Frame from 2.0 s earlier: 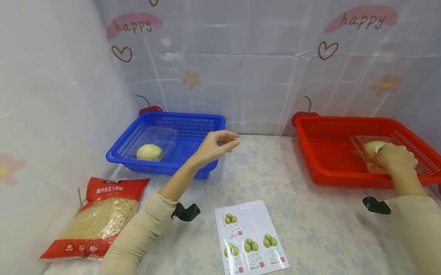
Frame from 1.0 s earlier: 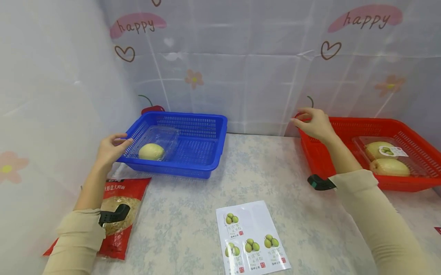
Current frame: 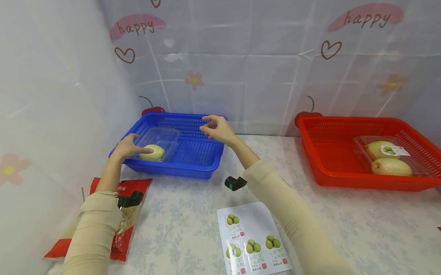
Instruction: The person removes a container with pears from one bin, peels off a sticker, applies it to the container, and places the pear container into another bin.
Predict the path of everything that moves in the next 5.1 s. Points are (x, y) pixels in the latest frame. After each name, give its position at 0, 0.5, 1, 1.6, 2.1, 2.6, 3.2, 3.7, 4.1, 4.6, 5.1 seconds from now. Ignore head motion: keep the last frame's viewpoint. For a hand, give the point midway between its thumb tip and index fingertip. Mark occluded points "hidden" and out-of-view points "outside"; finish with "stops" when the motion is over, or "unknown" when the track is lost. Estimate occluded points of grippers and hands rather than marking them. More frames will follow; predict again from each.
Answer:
clear plastic container with one pear: (156, 144) (169, 145) (181, 147) (178, 139) (184, 126) (205, 117) (241, 125) (259, 139) (262, 149) (262, 157) (262, 163)
left hand: (147, 143) (164, 146) (171, 147) (164, 141) (166, 127) (185, 121) (220, 129) (237, 144) (241, 156) (248, 167) (247, 173)
right hand: (203, 124) (201, 128) (200, 137) (199, 136) (206, 125) (229, 120) (266, 130) (286, 146) (290, 157) (291, 164) (288, 170)

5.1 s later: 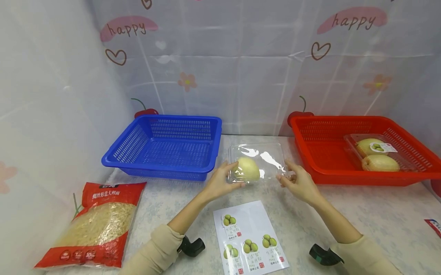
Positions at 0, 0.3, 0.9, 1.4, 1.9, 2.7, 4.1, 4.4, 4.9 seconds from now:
white sticker sheet: (249, 238) (249, 238) (249, 238) (249, 238) (249, 238) (249, 238) (252, 239) (257, 236) (259, 238)
left hand: (243, 173) (243, 174) (243, 174) (241, 174) (237, 176) (221, 207) (221, 212) (231, 203) (234, 209)
right hand: (283, 169) (282, 171) (281, 171) (282, 173) (282, 174) (255, 193) (252, 213) (250, 207) (244, 212)

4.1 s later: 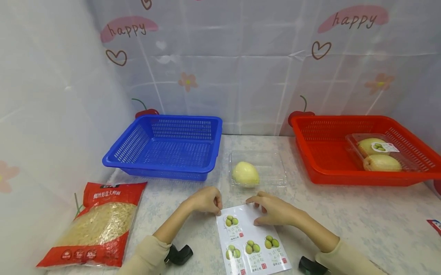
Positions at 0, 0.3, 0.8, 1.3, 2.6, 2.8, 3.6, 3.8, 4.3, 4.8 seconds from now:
pear label sticker: (234, 226) (234, 226) (234, 226) (234, 226) (239, 222) (239, 222) (242, 221) (243, 220) (243, 218) (242, 215)
left hand: (221, 212) (231, 203) (234, 209) (231, 211) (238, 206) (238, 205) (233, 212) (233, 212) (233, 212) (241, 213)
right hand: (252, 213) (251, 207) (244, 213) (238, 215) (241, 216) (242, 216) (247, 212) stops

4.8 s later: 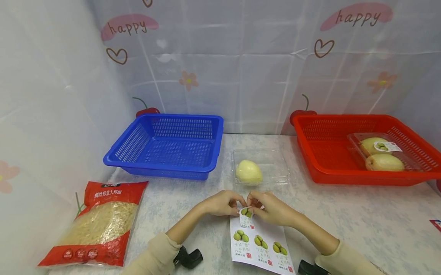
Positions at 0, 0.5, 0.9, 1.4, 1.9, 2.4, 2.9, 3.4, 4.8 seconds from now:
pear label sticker: (247, 218) (245, 221) (245, 220) (246, 219) (246, 220) (248, 219) (250, 219) (250, 218) (256, 224)
right hand: (251, 210) (251, 212) (249, 214) (248, 214) (251, 213) (252, 211) (255, 211) (256, 212) (261, 216)

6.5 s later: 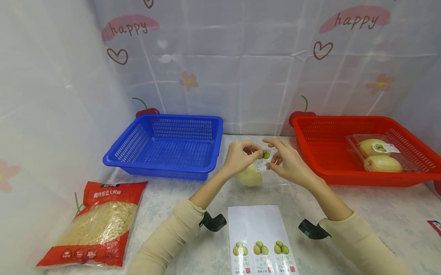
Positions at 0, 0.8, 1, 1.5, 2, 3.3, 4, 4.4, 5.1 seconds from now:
pear label sticker: (263, 159) (263, 160) (262, 161) (260, 163) (259, 163) stops
left hand: (263, 152) (261, 150) (261, 152) (259, 153) (257, 153) (257, 158) (260, 167) (258, 164) unknown
right hand: (268, 154) (267, 164) (266, 166) (264, 168) (263, 168) (265, 172) (265, 175) (263, 171) (260, 166)

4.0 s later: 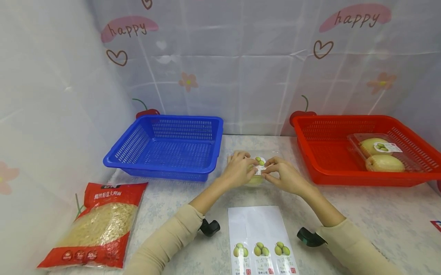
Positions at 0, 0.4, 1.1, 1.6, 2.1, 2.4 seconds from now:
right hand: (265, 176) (264, 171) (260, 166) (261, 165) (267, 171) (268, 177)

